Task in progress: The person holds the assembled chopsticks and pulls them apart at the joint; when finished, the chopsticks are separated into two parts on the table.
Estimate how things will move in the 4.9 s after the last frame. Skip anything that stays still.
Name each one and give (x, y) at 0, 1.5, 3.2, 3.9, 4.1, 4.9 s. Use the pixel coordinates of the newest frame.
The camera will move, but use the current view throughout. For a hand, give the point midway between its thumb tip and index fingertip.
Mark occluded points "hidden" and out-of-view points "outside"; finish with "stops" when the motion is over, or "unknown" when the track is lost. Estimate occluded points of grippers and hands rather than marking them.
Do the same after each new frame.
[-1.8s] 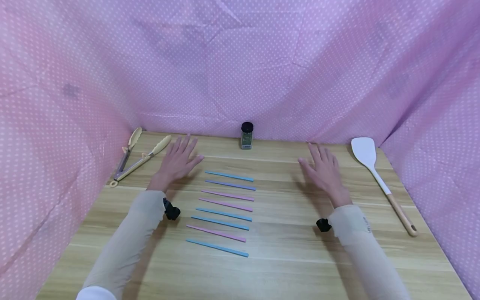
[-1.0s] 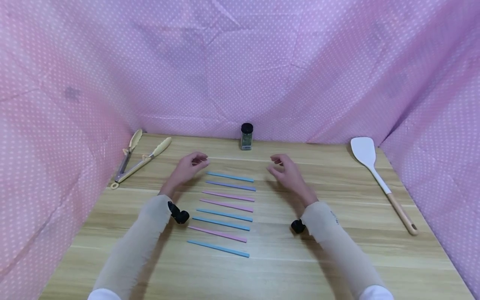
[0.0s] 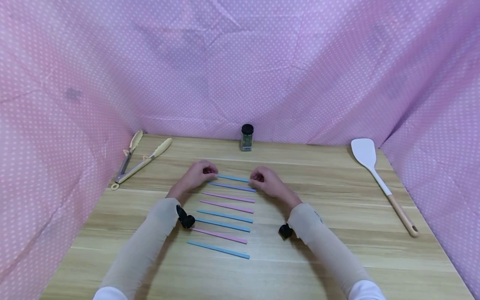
light blue two-part chopstick: (233, 178) (243, 169) (242, 166) (252, 164) (257, 163) (274, 162)
left hand: (215, 175) (226, 169) unknown
right hand: (248, 181) (257, 170) (260, 169) (286, 166) (286, 166) (290, 165)

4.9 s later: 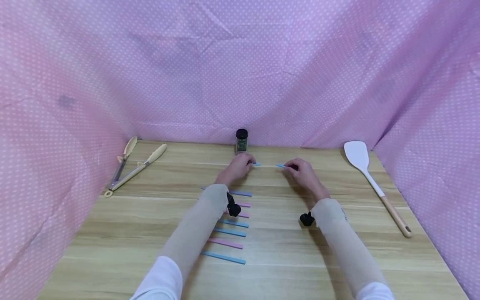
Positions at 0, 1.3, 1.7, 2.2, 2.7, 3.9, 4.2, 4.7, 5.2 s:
left hand: (252, 165) (262, 165) (263, 165) (264, 165) (266, 163) (235, 167) (221, 171) (209, 184) (210, 189)
right hand: (285, 168) (282, 165) (283, 165) (283, 166) (281, 163) (267, 171) (263, 175) (251, 189) (247, 195)

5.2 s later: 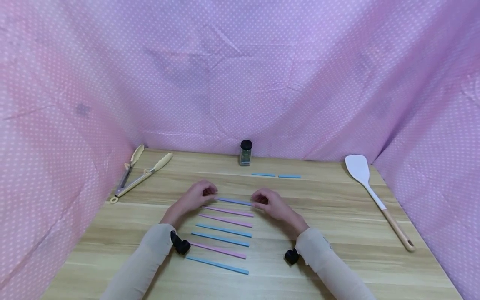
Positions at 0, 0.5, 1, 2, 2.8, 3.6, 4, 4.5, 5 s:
purple two-part chopstick: (232, 201) (232, 201) (237, 197) (239, 194) (241, 191) (258, 183) (270, 183) (276, 183) (277, 182)
left hand: (215, 197) (215, 200) (218, 196) (230, 196) (224, 190) (229, 183) (247, 184) (259, 184) (263, 182)
right hand: (250, 203) (249, 207) (253, 202) (244, 197) (252, 194) (286, 188) (291, 186) stops

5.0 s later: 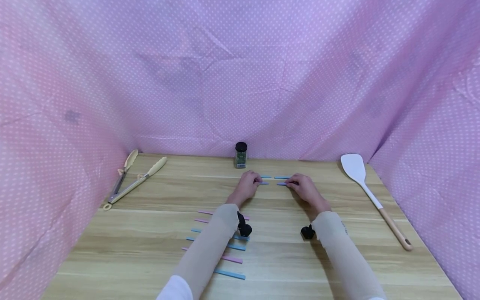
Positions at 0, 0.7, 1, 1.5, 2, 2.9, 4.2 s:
pink two-part chopstick: (210, 213) (210, 213) (210, 213) (210, 213) (210, 213) (210, 213) (225, 212)
left hand: (259, 184) (261, 183) (261, 183) (259, 188) (240, 191) (208, 213) (217, 207)
right hand: (286, 185) (285, 184) (285, 184) (272, 189) (256, 199) (240, 217) (247, 210)

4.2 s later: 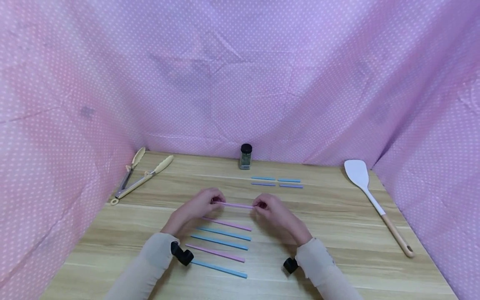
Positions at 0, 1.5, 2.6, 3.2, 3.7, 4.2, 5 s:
pink two-part chopstick: (237, 205) (244, 201) (266, 192) (276, 193) (278, 192) stops
left hand: (222, 206) (229, 200) (239, 194) (261, 194) (267, 192) stops
right hand: (251, 210) (255, 204) (294, 197) (292, 195) stops

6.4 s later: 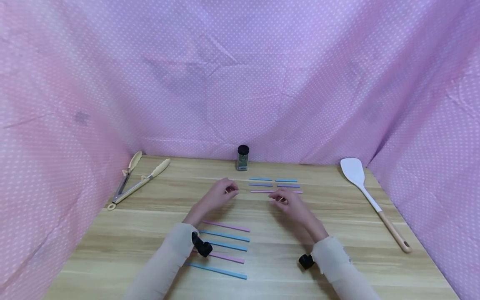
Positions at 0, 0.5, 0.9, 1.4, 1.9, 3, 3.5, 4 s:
pink two-part chopstick: (224, 226) (224, 226) (224, 226) (222, 229) (224, 226) (239, 213) (242, 211) (244, 207)
left hand: (236, 193) (217, 206) (209, 216) (207, 223) (207, 223) (231, 213) (235, 211) (228, 204)
right hand: (269, 201) (255, 214) (247, 225) (243, 232) (243, 230) (245, 216) (246, 213) (256, 210)

